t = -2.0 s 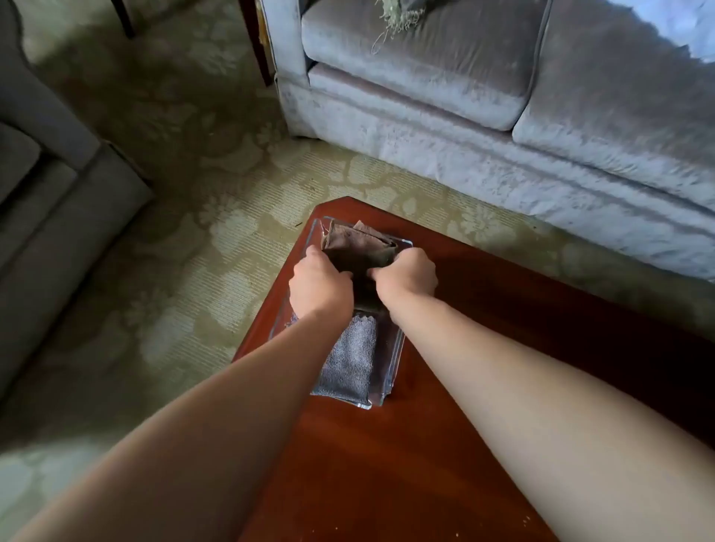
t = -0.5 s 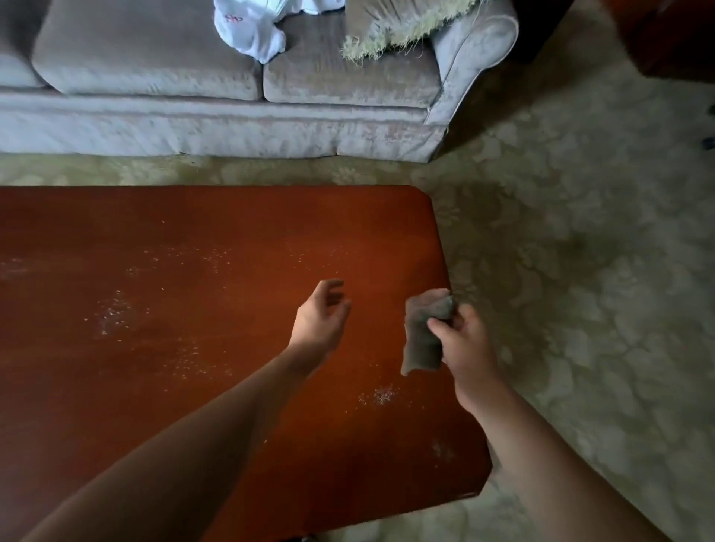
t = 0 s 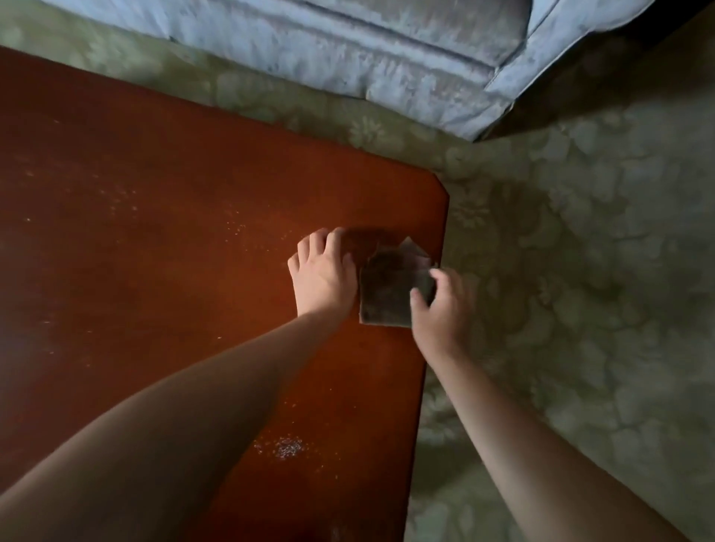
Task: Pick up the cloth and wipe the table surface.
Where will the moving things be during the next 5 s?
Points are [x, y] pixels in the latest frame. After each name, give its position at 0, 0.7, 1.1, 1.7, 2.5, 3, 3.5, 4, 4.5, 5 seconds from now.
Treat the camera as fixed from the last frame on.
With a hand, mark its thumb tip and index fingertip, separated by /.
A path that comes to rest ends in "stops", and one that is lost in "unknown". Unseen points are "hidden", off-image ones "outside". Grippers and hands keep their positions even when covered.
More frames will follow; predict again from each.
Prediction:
brown cloth: [395, 286] [401, 186] [404, 324] outside outside [279, 435] [261, 451] [253, 334] outside [238, 467]
left hand: [343, 252]/[339, 231] [345, 238]/[324, 215] [289, 326]/[262, 307] outside outside outside outside [175, 530]/outside outside outside
right hand: [415, 287]/[433, 270] [397, 196]/[399, 162] [405, 348]/[380, 312] outside outside [296, 462]/[255, 426] [279, 484]/[236, 450] [262, 361]/[230, 323] outside [264, 491]/[219, 477]

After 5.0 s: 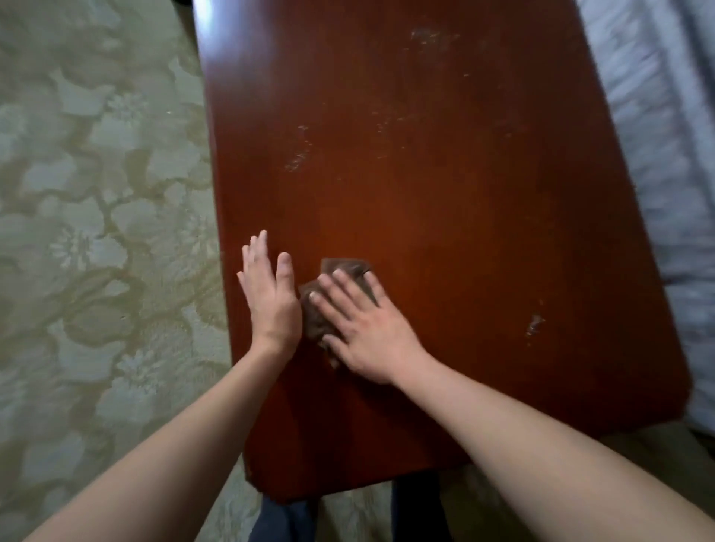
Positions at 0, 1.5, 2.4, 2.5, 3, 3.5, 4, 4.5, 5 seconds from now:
brown cloth: [336, 302] [642, 265] [592, 169] [608, 182] [519, 218] [580, 235] [300, 243] [397, 243] [265, 281]
left hand: [282, 254]/[263, 232] [518, 255]/[492, 221] [514, 256]/[491, 222] [512, 256]/[489, 223] [487, 250]/[461, 231] [238, 249]/[210, 255] [208, 240]/[247, 249] [201, 249]/[245, 257] [195, 232]/[231, 243]
right hand: [327, 332]/[321, 289] [635, 266]/[663, 247] [566, 181]/[587, 150] [589, 190]/[608, 159] [495, 238]/[506, 201] [554, 247]/[578, 217] [274, 269]/[288, 222] [368, 255]/[400, 221] [248, 320]/[253, 272]

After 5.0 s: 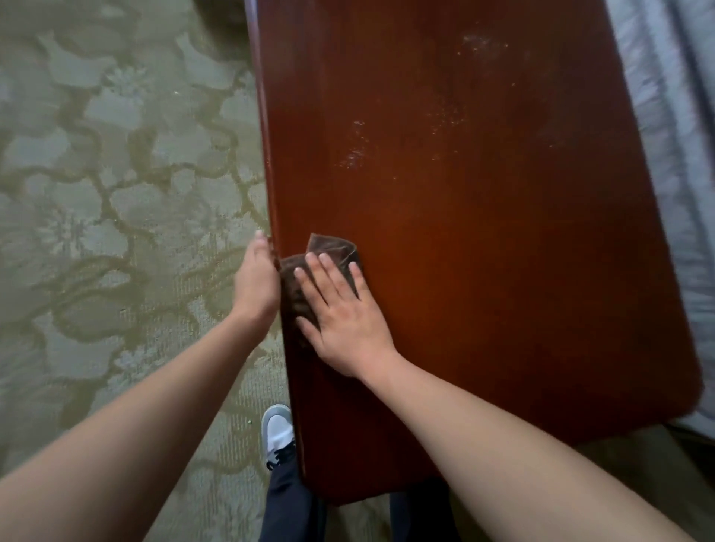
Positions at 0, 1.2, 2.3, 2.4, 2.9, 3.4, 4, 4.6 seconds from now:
brown cloth: [318, 279] [681, 352] [634, 200] [633, 203] [399, 218] [309, 176] [348, 158] [286, 93]
left hand: [255, 225]/[278, 238] [587, 266]/[576, 229] [589, 259]/[575, 232] [582, 257]/[575, 234] [321, 169]/[296, 156] [248, 134]/[288, 170] [230, 149]/[268, 162] [229, 181]/[272, 189]
right hand: [301, 319]/[305, 269] [659, 363]/[674, 330] [611, 209]/[635, 183] [611, 210]/[632, 188] [373, 243]/[395, 204] [298, 202]/[303, 161] [321, 181]/[345, 143] [265, 114]/[278, 69]

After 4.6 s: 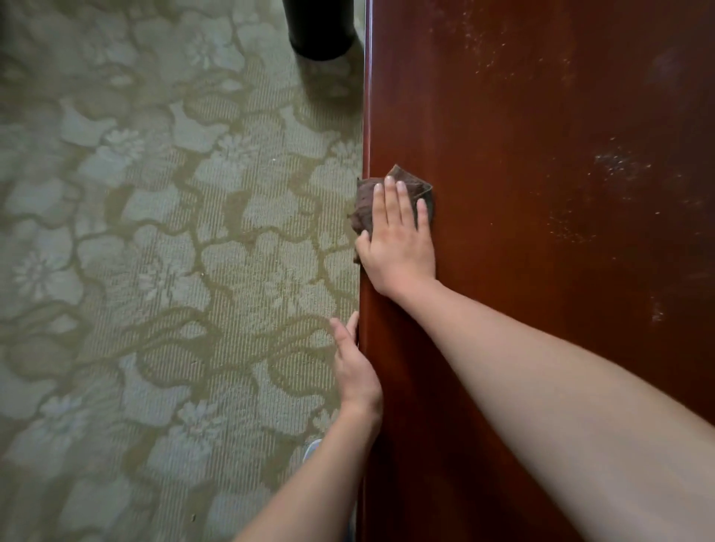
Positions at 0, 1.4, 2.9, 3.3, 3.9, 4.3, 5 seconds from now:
brown cloth: [391, 210] [595, 262] outside outside outside [702, 208] [593, 195]
left hand: [327, 316]/[362, 305] [503, 302]/[489, 263] [670, 297]/[640, 260] [653, 298]/[632, 262] [662, 297]/[631, 262] [661, 298]/[635, 263] [524, 269]/[510, 244]
right hand: [366, 230]/[386, 185] [586, 285]/[588, 243] outside outside outside [683, 223]/[695, 186] [566, 210]/[590, 173]

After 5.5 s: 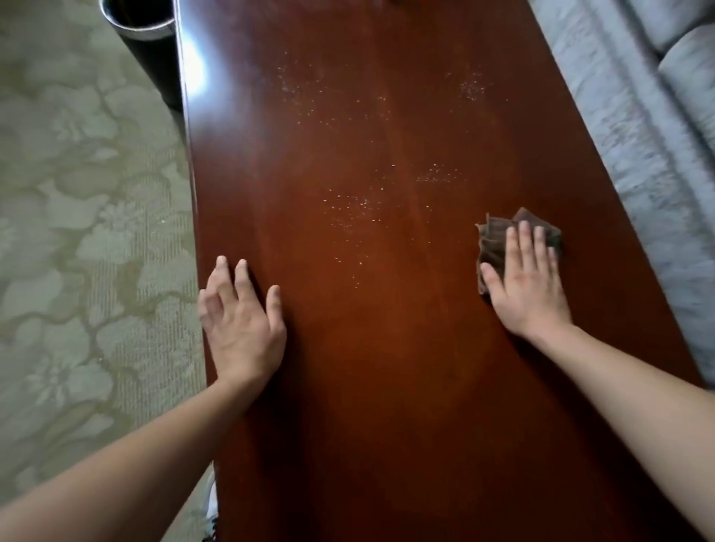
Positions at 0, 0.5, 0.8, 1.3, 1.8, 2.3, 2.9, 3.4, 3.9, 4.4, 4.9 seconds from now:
brown cloth: [515, 247] [278, 268] [224, 303] [219, 279] [228, 309] [216, 219] [390, 193] [344, 197] [563, 158] [569, 174] [502, 177]
left hand: [269, 288]/[238, 266] [169, 256]/[218, 269] [149, 262]/[195, 267] [118, 252]/[163, 258] [124, 253]/[169, 259] [112, 243]/[155, 247] [251, 242]/[205, 220] [288, 252]/[263, 218] [427, 208]/[405, 182] stops
right hand: [484, 261]/[516, 227] [252, 294]/[275, 245] [204, 348]/[214, 291] [196, 311]/[205, 261] [205, 354]/[222, 298] [194, 245]/[205, 199] [380, 208]/[386, 175] [338, 226]/[337, 184] [535, 167]/[559, 141] [551, 190]/[565, 158] [479, 194]/[495, 160]

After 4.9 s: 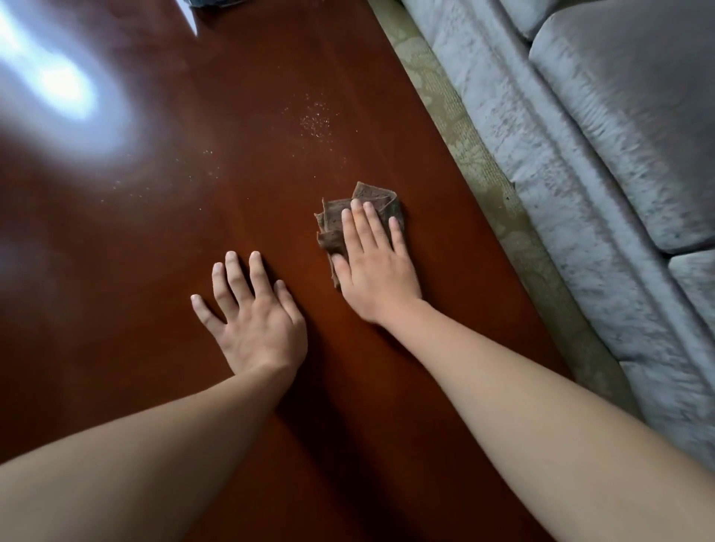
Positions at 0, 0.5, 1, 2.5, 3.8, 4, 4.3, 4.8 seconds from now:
brown cloth: [359, 227] [464, 312] outside [23, 366] outside outside [138, 131] [101, 190]
left hand: [275, 284]/[248, 257] [281, 285]/[256, 251] [152, 457]/[174, 409] outside/[9, 265] outside outside outside outside
right hand: [335, 251]/[349, 206] [434, 330]/[461, 291] outside outside/[27, 344] outside outside [110, 147]/[146, 116] [90, 228]/[96, 187]

